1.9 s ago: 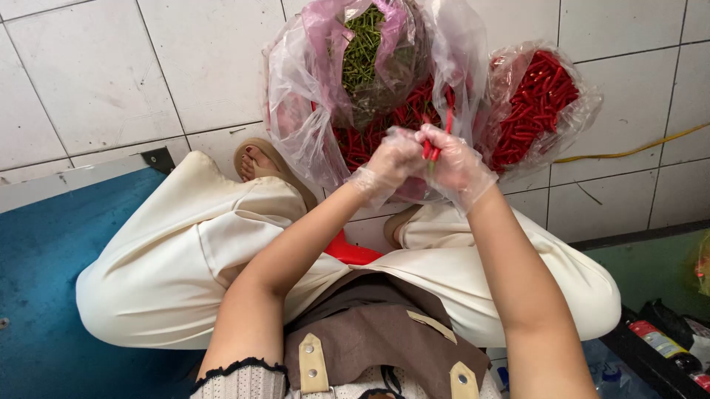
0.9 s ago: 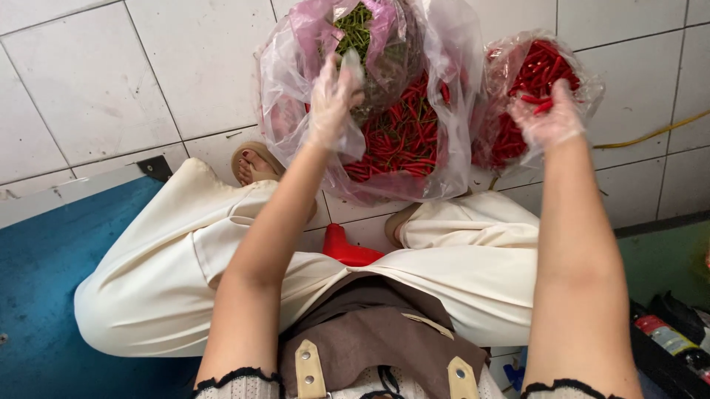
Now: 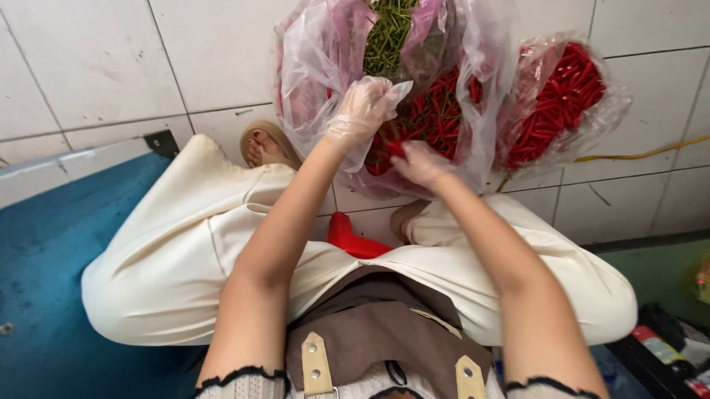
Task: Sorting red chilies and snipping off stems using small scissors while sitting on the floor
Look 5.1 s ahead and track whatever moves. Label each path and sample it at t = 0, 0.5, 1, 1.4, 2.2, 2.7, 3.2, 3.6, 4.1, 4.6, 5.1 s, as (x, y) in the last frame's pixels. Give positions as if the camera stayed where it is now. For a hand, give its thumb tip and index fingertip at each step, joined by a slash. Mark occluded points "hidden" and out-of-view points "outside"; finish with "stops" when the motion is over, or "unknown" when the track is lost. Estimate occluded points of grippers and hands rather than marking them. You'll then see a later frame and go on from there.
bunch of red chilies: (396, 149) (472, 151) (450, 158) (449, 149) (438, 159) (474, 138) (482, 124) (460, 153) (462, 153) (480, 134) (483, 121)
left hand: (399, 96)/(391, 106) (460, 145)/(449, 148) (443, 149)/(433, 161) (434, 132)/(443, 134) (444, 124)/(449, 146) (430, 80)/(417, 64) (470, 152)/(458, 145) (455, 168)/(455, 166) (445, 163)/(451, 154) (432, 100)/(444, 46) (451, 143)/(446, 131)
right hand: (393, 161)/(402, 154) (459, 158)/(458, 143) (436, 162)/(440, 152) (435, 158)/(433, 148) (443, 171)/(442, 149) (462, 131)/(452, 145) (486, 113)/(471, 123) (459, 124)/(453, 154) (455, 129)/(451, 149) (492, 108)/(475, 121) (496, 105)/(482, 111)

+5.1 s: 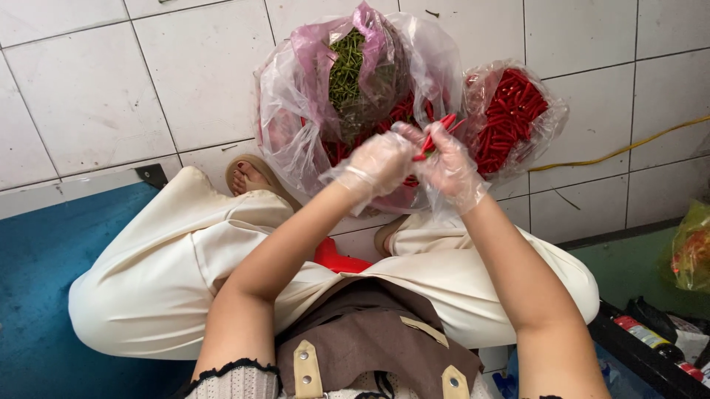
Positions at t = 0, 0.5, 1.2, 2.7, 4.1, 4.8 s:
bunch of red chilies: (432, 137) (427, 139) (450, 133) (422, 157) hidden hidden
left hand: (408, 159)/(403, 149) (424, 147)/(422, 139) (411, 151)/(410, 155) (403, 166)/(404, 155) (363, 157)/(368, 139) (352, 193)/(347, 194)
right hand: (439, 122)/(428, 128) (430, 129)/(425, 135) (438, 122)/(431, 132) (420, 126)/(399, 144) (514, 183)/(513, 179) (395, 197)/(397, 186)

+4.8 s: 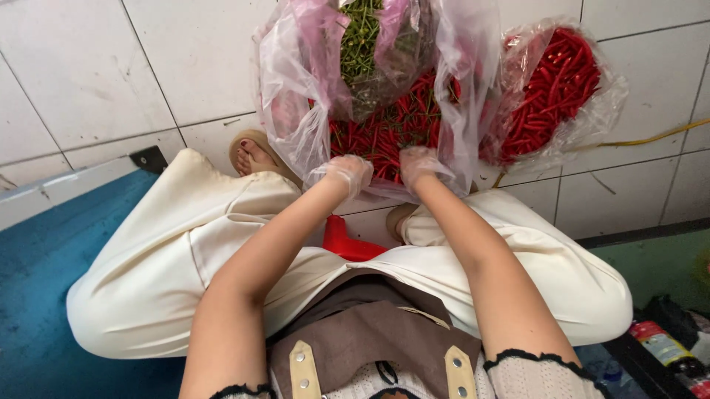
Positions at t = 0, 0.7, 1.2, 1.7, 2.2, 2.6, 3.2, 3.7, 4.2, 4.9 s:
bunch of red chilies: hidden (447, 137) (439, 129) (438, 130) (428, 138) (443, 123) (452, 119) (441, 124) (453, 128) (458, 128)
left hand: (363, 173)/(358, 173) (421, 163)/(417, 143) (407, 127)/(400, 126) (399, 137)/(397, 136) (412, 139)/(411, 139) (410, 135)/(406, 132) (383, 111)/(386, 53) (413, 148)/(414, 148) (382, 134)/(373, 105) (413, 130)/(409, 135)
right hand: (410, 181)/(412, 167) (429, 150)/(439, 139) (410, 142)/(424, 132) (423, 129)/(430, 137) (404, 142)/(412, 144) (429, 128)/(436, 132) (445, 112)/(447, 121) (429, 123)/(427, 123) (470, 105)/(461, 106) (466, 111)/(459, 111)

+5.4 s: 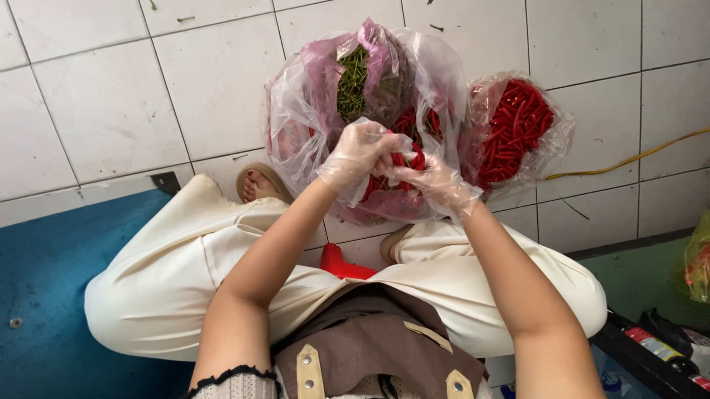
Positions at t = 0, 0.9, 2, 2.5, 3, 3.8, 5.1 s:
bunch of red chilies: (408, 160) (419, 162) (443, 136) (438, 135) (420, 142) (436, 145) (429, 137)
left hand: (398, 139)/(391, 148) (405, 181)/(408, 189) (385, 138)/(364, 76) (377, 115)/(381, 119) (401, 159)/(394, 149) (394, 128)/(388, 127) (386, 166)/(390, 157)
right hand: (388, 172)/(394, 166) (414, 154)/(420, 163) (453, 121)/(442, 120) (449, 122)/(440, 122) (401, 147)/(405, 139) (438, 125)/(435, 129) (417, 135)/(412, 145)

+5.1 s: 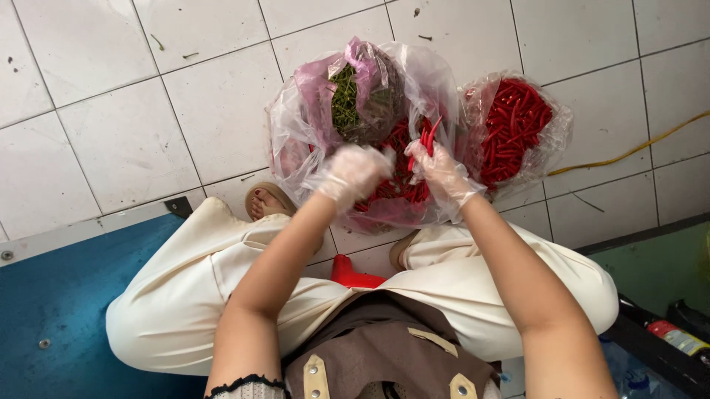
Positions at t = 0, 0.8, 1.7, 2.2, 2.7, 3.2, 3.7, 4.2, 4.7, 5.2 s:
bunch of red chilies: (425, 142) (392, 167) (417, 153) (497, 143) hidden hidden hidden hidden hidden hidden
bunch of red chilies: hidden hidden hidden hidden hidden hidden hidden (428, 149) (412, 155) (396, 159)
left hand: (384, 174)/(388, 165) (378, 138)/(379, 143) (389, 178)/(401, 159) (357, 143)/(362, 129) (360, 157)/(359, 161) (368, 179)/(368, 185) (374, 181)/(379, 178) (405, 158)/(410, 156) (412, 175)/(413, 173) (402, 179)/(404, 177)
right hand: (413, 140)/(409, 151) (390, 169)/(387, 180) (407, 145)/(402, 155) (479, 119)/(482, 130) (448, 133)/(439, 131) (427, 135)/(442, 116) (415, 171)/(424, 175) (423, 165)/(420, 174) (402, 185)/(397, 181) (394, 167)/(394, 149)

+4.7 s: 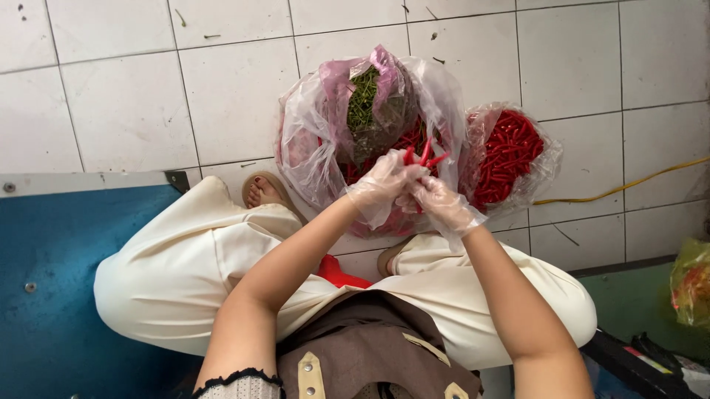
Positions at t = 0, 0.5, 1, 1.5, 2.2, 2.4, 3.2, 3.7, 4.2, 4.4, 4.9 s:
bunch of red chilies: (423, 162) (409, 162) (425, 166) (427, 192) (433, 187) (494, 151) hidden hidden hidden hidden hidden
bunch of red chilies: hidden hidden hidden hidden hidden hidden hidden (408, 164) (410, 163) (404, 158) (395, 154)
left hand: (423, 179)/(422, 178) (414, 181)/(415, 179) (422, 187)/(420, 184) (403, 193)/(407, 201) (420, 214)/(425, 215) (377, 152)/(386, 145) (348, 110)/(353, 106) (374, 159)/(382, 157) (417, 166)/(416, 168) (410, 146)/(408, 142) (403, 167)/(404, 167)
right hand: (408, 189)/(403, 185) (407, 169)/(407, 153) (430, 159)/(417, 165) (424, 164)/(420, 176) (450, 156)/(435, 167) (508, 134)/(494, 141) (396, 141)/(402, 155) (409, 171)/(410, 174) (409, 186)/(410, 180) (405, 181)/(403, 174) (401, 173)/(410, 146)

